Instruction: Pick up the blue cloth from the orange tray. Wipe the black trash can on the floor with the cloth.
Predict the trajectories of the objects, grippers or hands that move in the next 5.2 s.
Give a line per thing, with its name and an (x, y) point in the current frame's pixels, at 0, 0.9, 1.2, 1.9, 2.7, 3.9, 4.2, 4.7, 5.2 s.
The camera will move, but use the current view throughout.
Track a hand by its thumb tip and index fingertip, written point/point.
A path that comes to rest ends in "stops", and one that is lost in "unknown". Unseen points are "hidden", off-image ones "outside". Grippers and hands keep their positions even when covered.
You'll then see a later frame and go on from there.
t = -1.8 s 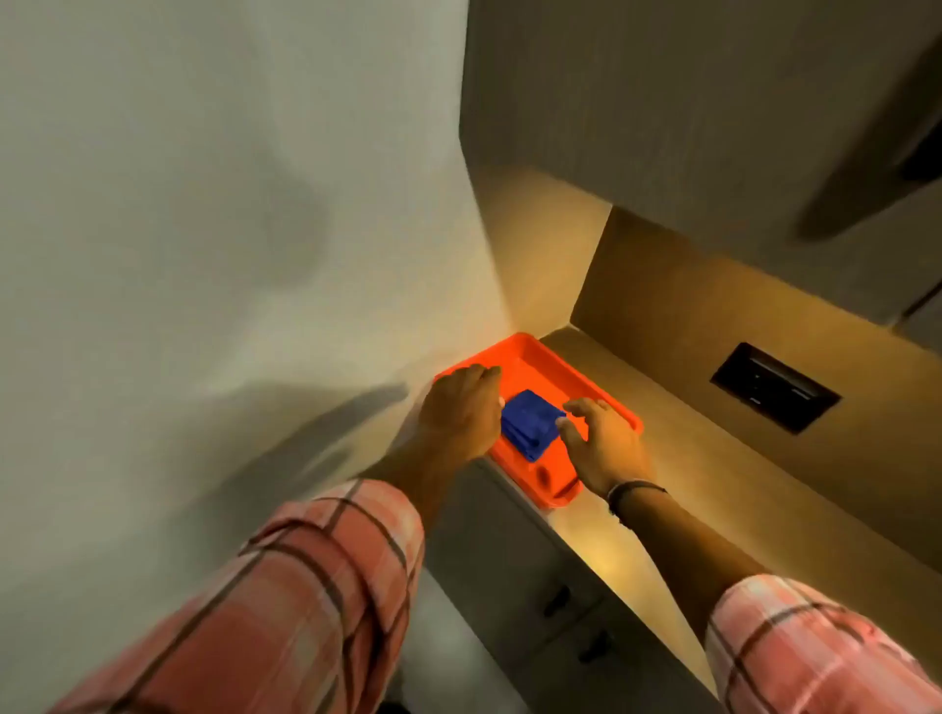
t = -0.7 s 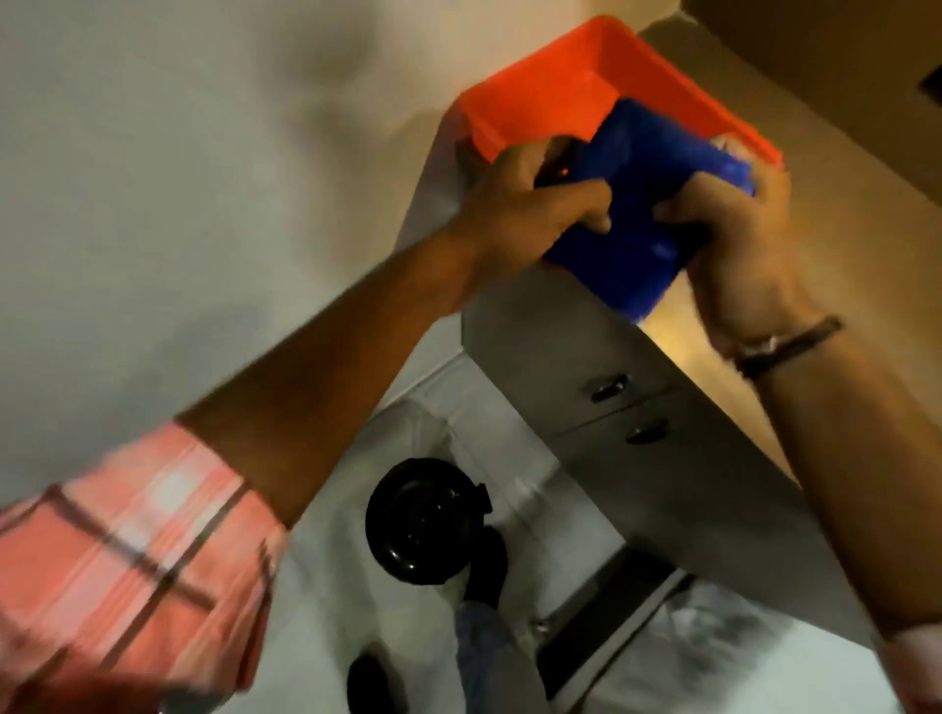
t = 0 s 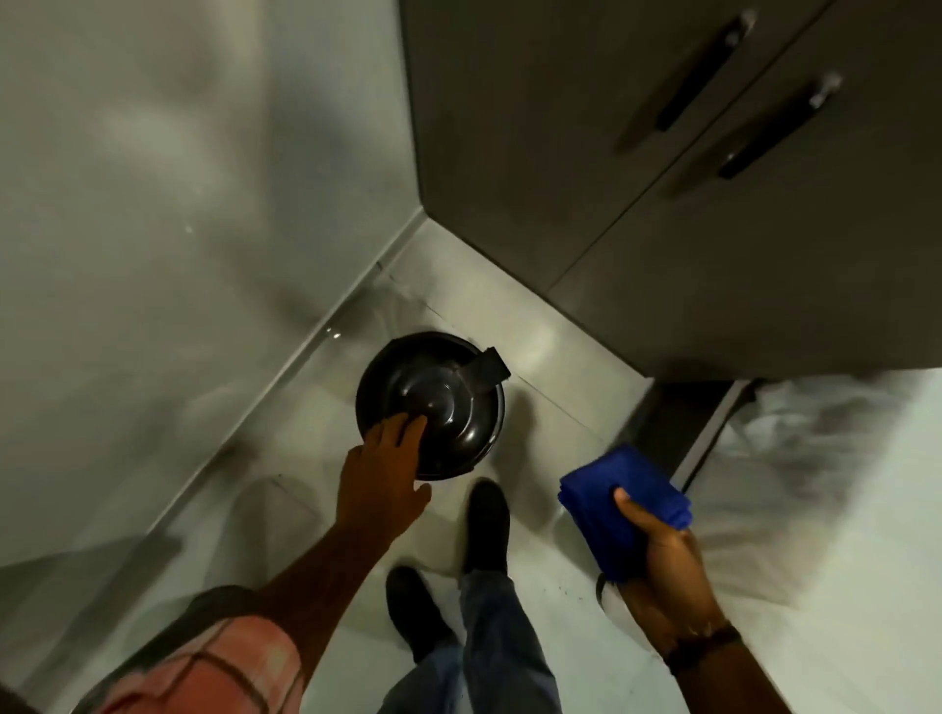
blue cloth: (621, 505) (551, 408) (503, 358) (475, 382) (470, 446) (458, 441) (485, 431) (495, 422) (500, 418)
black trash can: (431, 405) (433, 378) (462, 437) (457, 435) (452, 431) (436, 441) (451, 439) (452, 442) (452, 433)
left hand: (433, 488)/(420, 416) (417, 420)/(419, 356) (405, 417)/(423, 370) (415, 392)/(448, 361) (413, 397)/(442, 364) (389, 407)/(429, 380) (428, 401)/(450, 369) (420, 394)/(433, 382) (417, 408)/(411, 389)
right hand: (619, 497)/(624, 472) (544, 410)/(551, 389) (497, 376)/(510, 341) (470, 393)/(476, 365) (467, 475)/(457, 438) (456, 457)/(452, 425) (480, 444)/(493, 416) (490, 434)/(502, 409) (495, 427)/(505, 403)

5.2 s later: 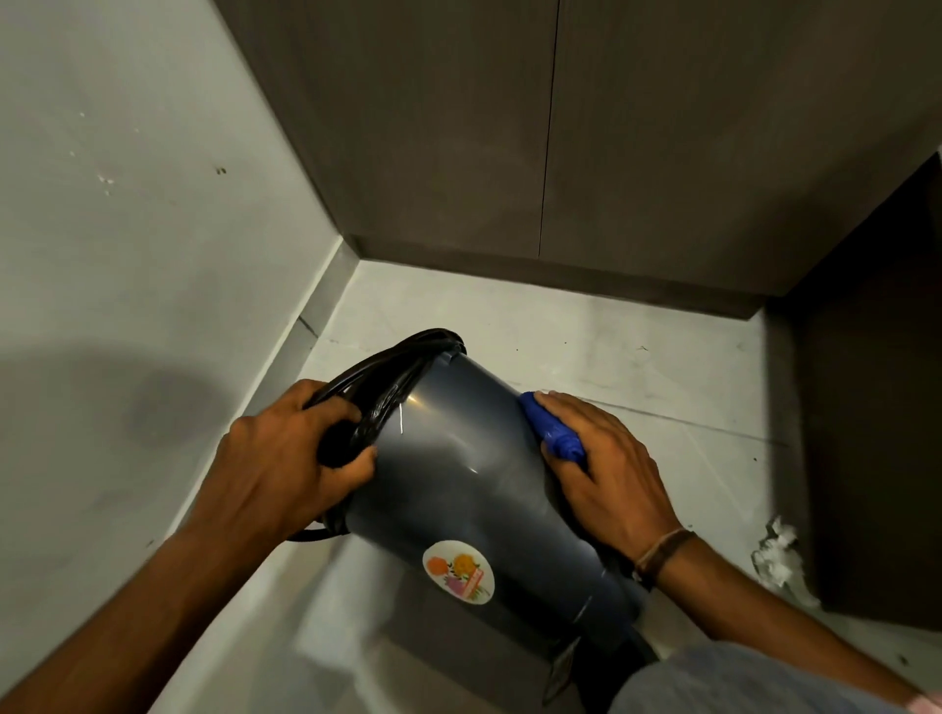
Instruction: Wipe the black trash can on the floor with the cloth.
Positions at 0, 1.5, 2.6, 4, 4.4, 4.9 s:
blue cloth: (552, 430) (472, 421) (563, 387) (519, 410) (475, 378) (444, 395)
black trash can: (471, 493) (501, 451) (493, 478) (478, 503) (476, 497) (486, 468)
left hand: (373, 453)/(352, 425) (426, 369)/(401, 353) (400, 401)/(393, 393) (376, 412)/(352, 405) (355, 441)/(356, 430) (399, 370)/(376, 367)
right hand: (549, 445)/(547, 392) (478, 472)/(443, 403) (544, 398)/(537, 371) (516, 426)/(520, 386) (462, 381)/(464, 388) (447, 437)/(428, 372)

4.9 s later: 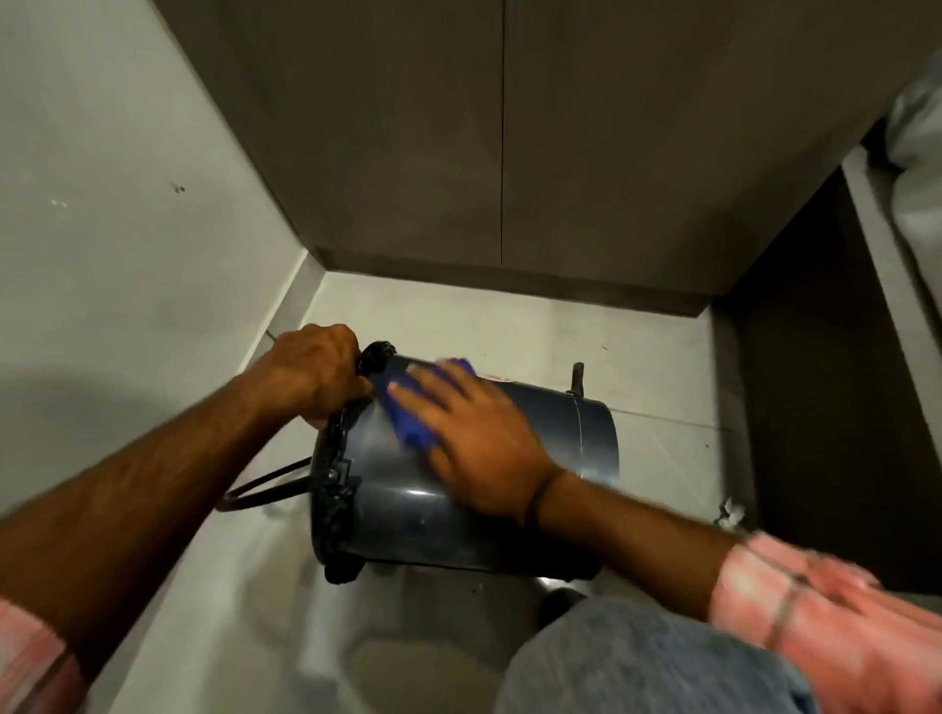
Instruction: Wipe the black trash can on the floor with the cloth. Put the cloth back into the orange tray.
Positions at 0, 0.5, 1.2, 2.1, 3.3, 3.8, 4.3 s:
blue cloth: (415, 403) (446, 503) (580, 413) (463, 309) (552, 341) outside hidden
black trash can: (459, 471) (475, 444) (466, 453) (476, 481) (378, 421) (232, 184) hidden
left hand: (370, 381)/(348, 379) (378, 357)/(351, 359) (365, 384)/(343, 386) (370, 452)/(376, 398) (549, 440)/(533, 457) unknown
right hand: (419, 443)/(398, 382) (447, 538)/(410, 502) (547, 453)/(554, 387) (444, 306)/(439, 323) (584, 311)/(545, 309) unknown

